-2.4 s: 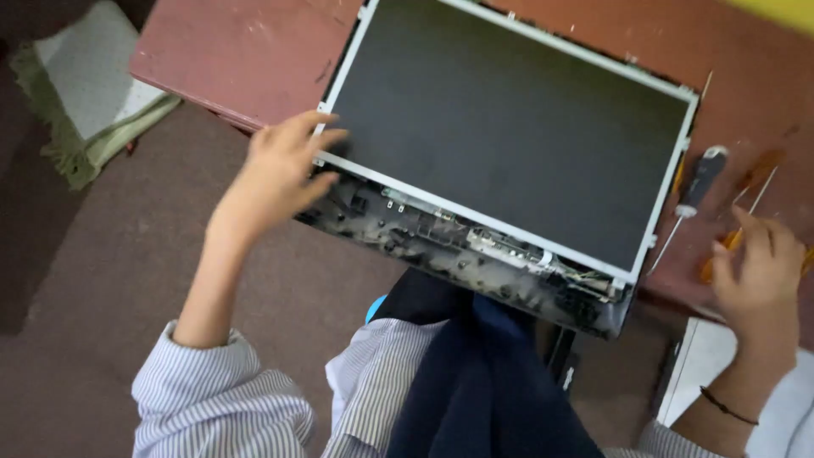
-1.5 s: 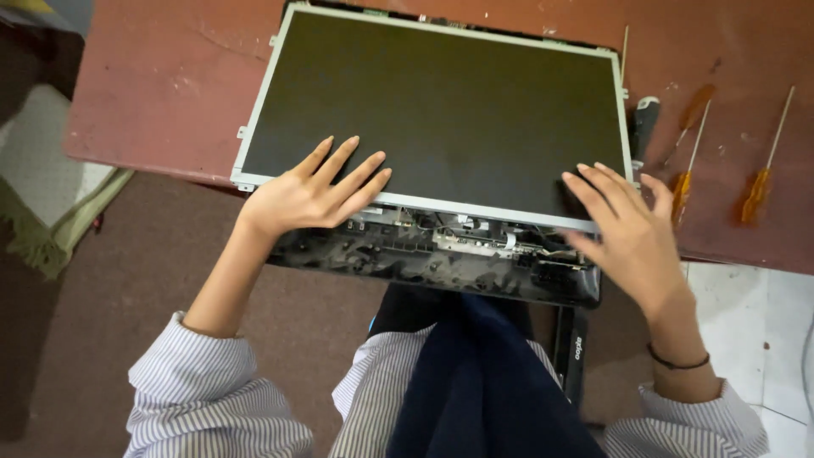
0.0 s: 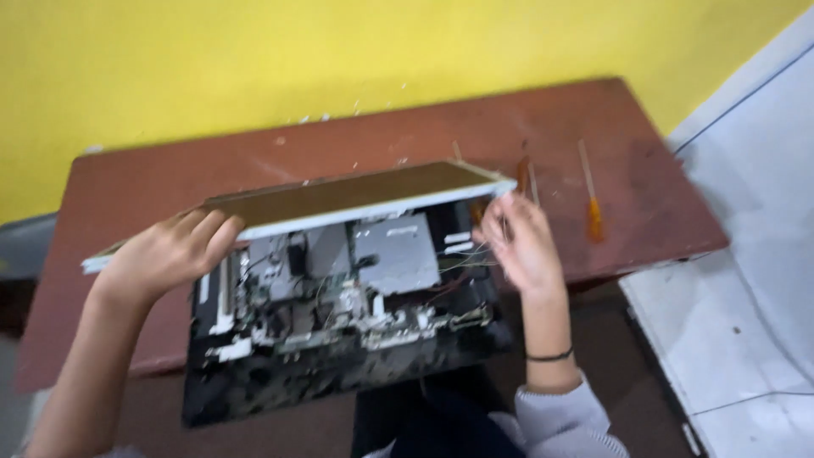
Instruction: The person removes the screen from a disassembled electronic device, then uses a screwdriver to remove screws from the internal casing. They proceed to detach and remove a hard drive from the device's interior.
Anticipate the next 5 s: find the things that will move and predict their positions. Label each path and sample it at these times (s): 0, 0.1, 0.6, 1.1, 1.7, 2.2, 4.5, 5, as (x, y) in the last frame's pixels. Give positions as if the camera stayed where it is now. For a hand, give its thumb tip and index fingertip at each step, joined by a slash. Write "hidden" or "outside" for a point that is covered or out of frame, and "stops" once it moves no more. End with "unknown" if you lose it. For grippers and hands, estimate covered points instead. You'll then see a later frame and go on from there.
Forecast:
left hand: (235, 231)/(230, 228) (223, 229)/(225, 229) (219, 233)/(221, 234) (241, 230)/(232, 240) (249, 228)/(233, 236) (226, 219)/(222, 238) unknown
right hand: (506, 198)/(497, 218) (507, 201)/(495, 217) (503, 203)/(484, 204) (525, 210)/(535, 216) (529, 197)/(524, 216) (545, 219)/(547, 223) (309, 192)/(281, 196) (311, 196)/(286, 198)

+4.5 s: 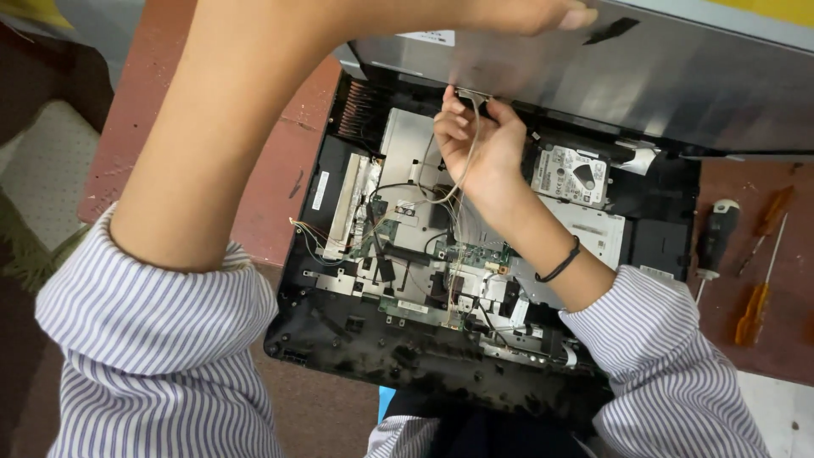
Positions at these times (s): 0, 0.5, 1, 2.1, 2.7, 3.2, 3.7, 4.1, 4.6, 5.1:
silver-framed LCD screen panel: hidden hidden hidden (555, 242) (585, 299) outside outside outside (649, 432) (633, 422)
grey display cable with connector: (471, 102) (471, 101) (540, 216) stops
right hand: (489, 102)/(449, 91) (490, 110)/(461, 99) (695, 211)/(652, 198) (592, 310)/(598, 323) (618, 377)/(611, 359) outside outside outside (579, 454)/(579, 456) outside/(578, 445)

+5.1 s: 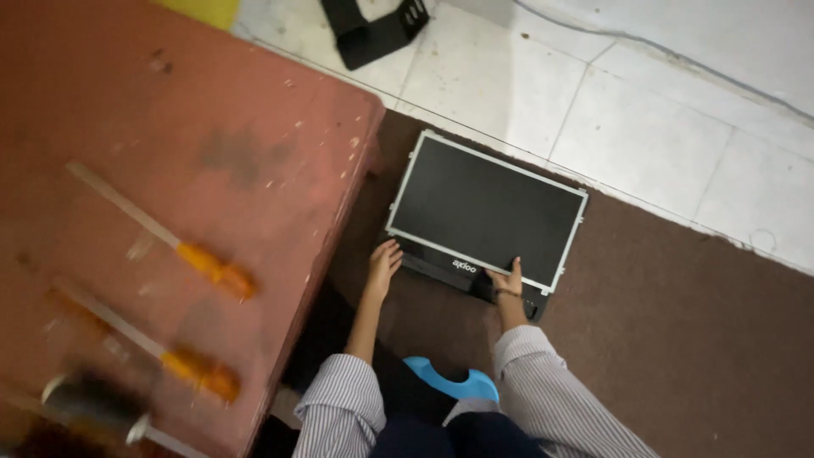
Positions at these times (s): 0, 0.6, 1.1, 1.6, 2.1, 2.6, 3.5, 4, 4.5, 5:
silver-framed LCD screen panel: (490, 210) (484, 203) (426, 317) stops
long orange-handled screwdriver: (188, 254) (188, 254) (188, 254) (188, 254) (188, 254) (188, 254) (188, 254) (256, 162) outside outside
left hand: (394, 242)/(393, 236) (422, 316)/(427, 298) outside outside outside outside outside outside outside/(67, 445) outside/(72, 429)
right hand: (518, 250)/(505, 258) (511, 236)/(511, 244) (397, 243)/(393, 245) outside outside (344, 428)/(332, 405) (204, 357)/(210, 336) (295, 187)/(307, 168) outside outside

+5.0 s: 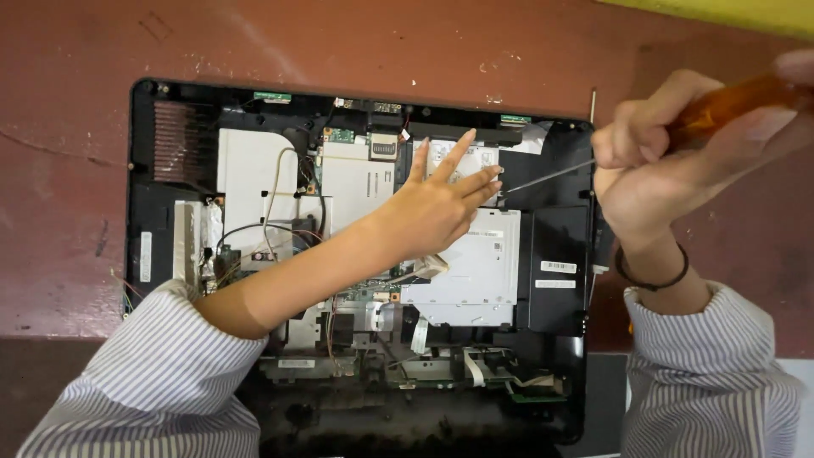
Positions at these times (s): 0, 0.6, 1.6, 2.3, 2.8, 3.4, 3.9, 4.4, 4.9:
long orange-handled screwdriver: (680, 131) (651, 170) (672, 184) (664, 210) (658, 241) (613, 155) (656, 254) (662, 207) (631, 147)
left hand: (477, 212)/(499, 182) (479, 211)/(501, 179) (712, 219)/(743, 152) (629, 209)/(694, 155) (640, 188)/(604, 161) (632, 195)/(660, 131) (641, 217)/(640, 193) (640, 183)/(634, 162) (592, 166)/(583, 148)
right hand: (760, 124)/(657, 151) (739, 182)/(639, 186) (690, 71)/(694, 105) (641, 188)/(605, 148) (705, 171)/(721, 240) (590, 129)/(676, 77) (661, 224)/(639, 211) (702, 81)/(718, 149) (618, 35)/(606, 33)

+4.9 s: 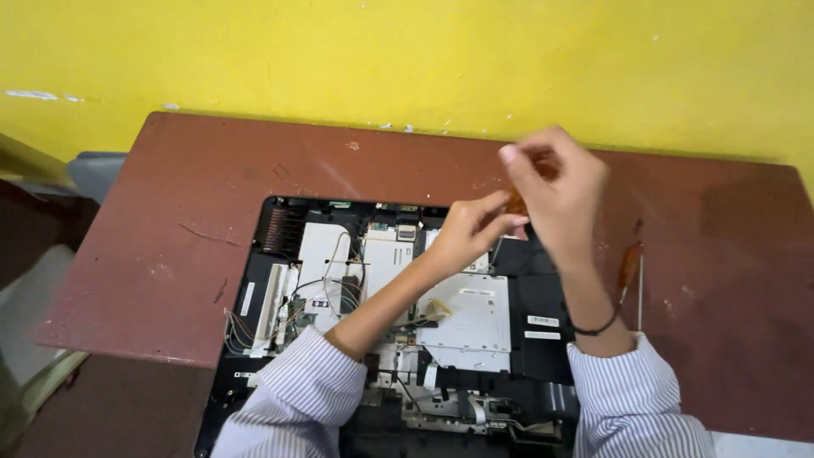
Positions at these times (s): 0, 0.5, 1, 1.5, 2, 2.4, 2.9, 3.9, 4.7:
long orange-handled screwdriver: (521, 197) (537, 202) (553, 207) (535, 229) (539, 222) (538, 228) (542, 227) (550, 224) (542, 203)
left hand: (533, 225)/(529, 216) (538, 228)/(534, 225) (550, 246)/(543, 227) (540, 252)/(536, 240) (539, 249)/(528, 236) (533, 242)/(546, 229) (538, 243)/(546, 218) (551, 246)/(559, 231) (535, 243)/(529, 212)
right hand: (507, 153)/(507, 153) (530, 160)/(526, 203) (524, 196)/(563, 176) (557, 226)/(528, 211) (531, 234)/(532, 189) (564, 221)/(523, 207) (553, 225)/(523, 172) (547, 235)/(545, 197) (531, 210)/(556, 198)

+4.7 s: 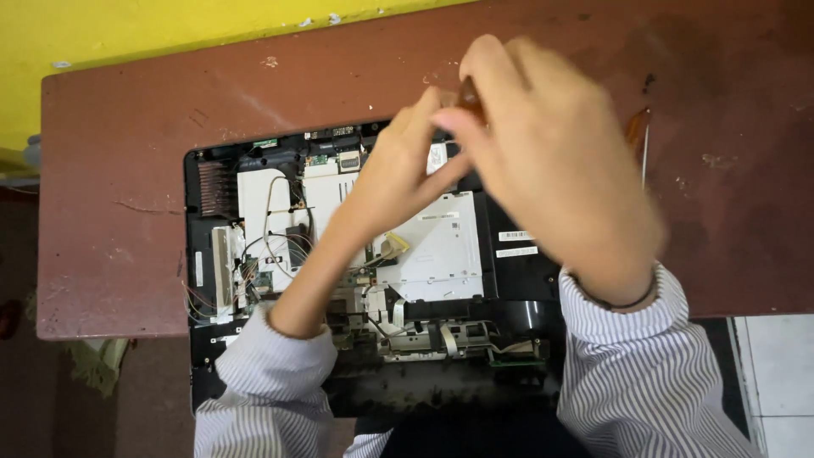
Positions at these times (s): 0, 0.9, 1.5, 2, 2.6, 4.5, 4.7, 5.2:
long orange-handled screwdriver: (471, 99) (472, 113) (494, 115) (469, 136) hidden outside outside hidden
left hand: (478, 154)/(465, 112) (457, 152)/(453, 134) (483, 152)/(459, 136) (487, 149)/(455, 132) (440, 177)/(446, 161) (610, 142)/(616, 150) (637, 126)/(635, 136) (655, 85)/(659, 89)
right hand: (446, 116)/(476, 91) (438, 150)/(469, 81) (451, 137)/(504, 99) (455, 157)/(441, 92) (430, 145)/(423, 148) outside outside unknown

